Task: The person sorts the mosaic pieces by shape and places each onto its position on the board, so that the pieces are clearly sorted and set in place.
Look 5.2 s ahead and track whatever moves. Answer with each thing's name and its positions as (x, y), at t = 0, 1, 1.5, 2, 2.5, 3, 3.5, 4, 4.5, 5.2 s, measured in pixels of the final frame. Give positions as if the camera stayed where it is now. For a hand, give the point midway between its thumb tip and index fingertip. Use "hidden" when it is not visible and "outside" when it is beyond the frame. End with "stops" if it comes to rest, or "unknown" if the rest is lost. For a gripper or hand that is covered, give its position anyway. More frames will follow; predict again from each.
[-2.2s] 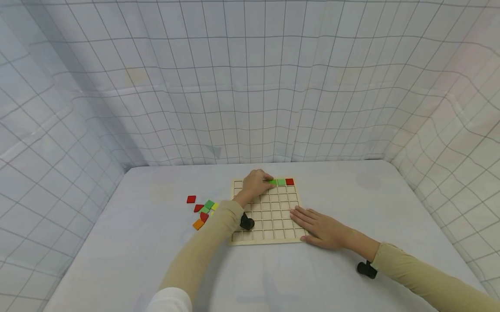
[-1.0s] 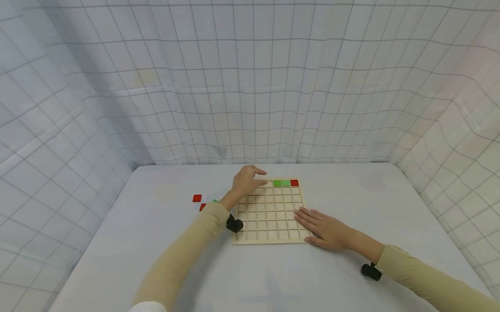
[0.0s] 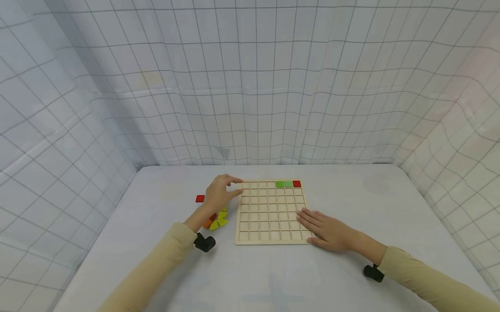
red square mosaic tile: (200, 198) (200, 198) (200, 198) (200, 198) (200, 198) (200, 198) (200, 198) (200, 197) (202, 194) (215, 193)
left hand: (235, 187) (200, 190) (191, 193) (191, 195) (192, 197) (192, 198) (192, 198) (192, 198) (195, 196) (208, 195)

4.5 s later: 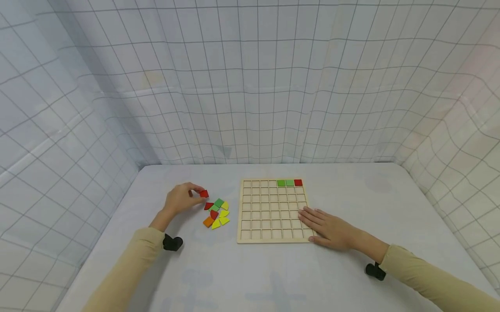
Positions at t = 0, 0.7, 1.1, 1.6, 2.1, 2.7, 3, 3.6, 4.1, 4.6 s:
red square mosaic tile: (204, 193) (217, 192) (227, 190) (238, 189) (241, 187) (247, 187) (251, 187) (260, 184) (267, 182) (271, 182)
left hand: (197, 195) (210, 194) (219, 192) (231, 191) (235, 189) (241, 188) (245, 188) (253, 185) (260, 183) (264, 182)

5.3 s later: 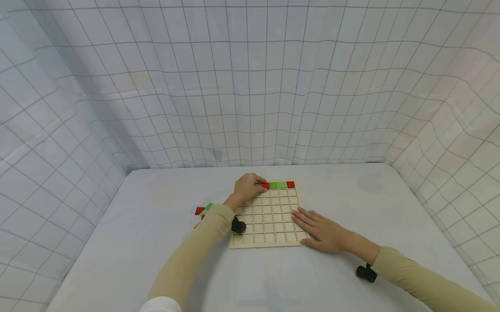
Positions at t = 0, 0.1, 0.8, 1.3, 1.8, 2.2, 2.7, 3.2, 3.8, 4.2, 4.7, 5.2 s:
left hand: (259, 185) (259, 185) (259, 185) (258, 185) (255, 184) (248, 184) (240, 186) (230, 187) (207, 191) (200, 198) (201, 204) (203, 207)

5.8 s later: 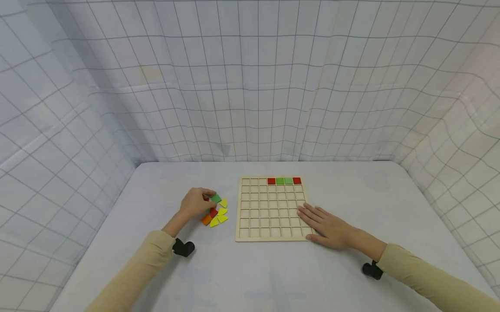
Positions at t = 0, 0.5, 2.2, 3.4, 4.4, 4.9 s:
green square mosaic tile: (216, 198) (216, 198) (259, 179) (263, 181) stops
left hand: (209, 199) (208, 198) (252, 180) (255, 180) (254, 181) (241, 178)

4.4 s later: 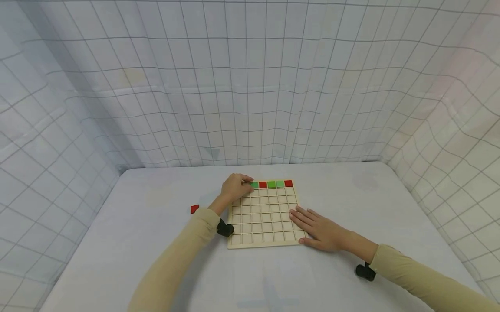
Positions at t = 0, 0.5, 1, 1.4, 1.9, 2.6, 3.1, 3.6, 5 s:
orange square mosaic tile: (197, 227) (197, 227) (197, 227) (197, 227) (197, 227) (197, 227) (196, 227) (197, 227) (221, 199)
left hand: (246, 184) (231, 182) (212, 187) (199, 196) (188, 212) (189, 225) (189, 227) (189, 227) (212, 200)

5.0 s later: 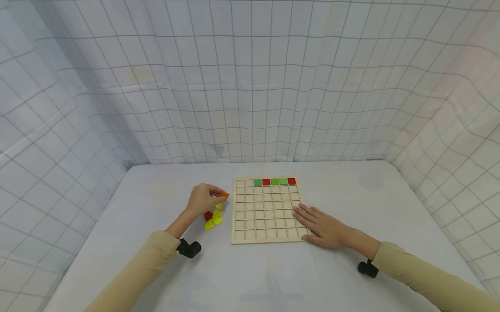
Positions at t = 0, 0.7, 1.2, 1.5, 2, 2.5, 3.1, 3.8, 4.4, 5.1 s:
orange square mosaic tile: (225, 196) (229, 191) (234, 187) (237, 185) (242, 181) (248, 182) stops
left hand: (216, 196) (221, 189) (225, 184) (228, 182) (234, 178) (239, 178) stops

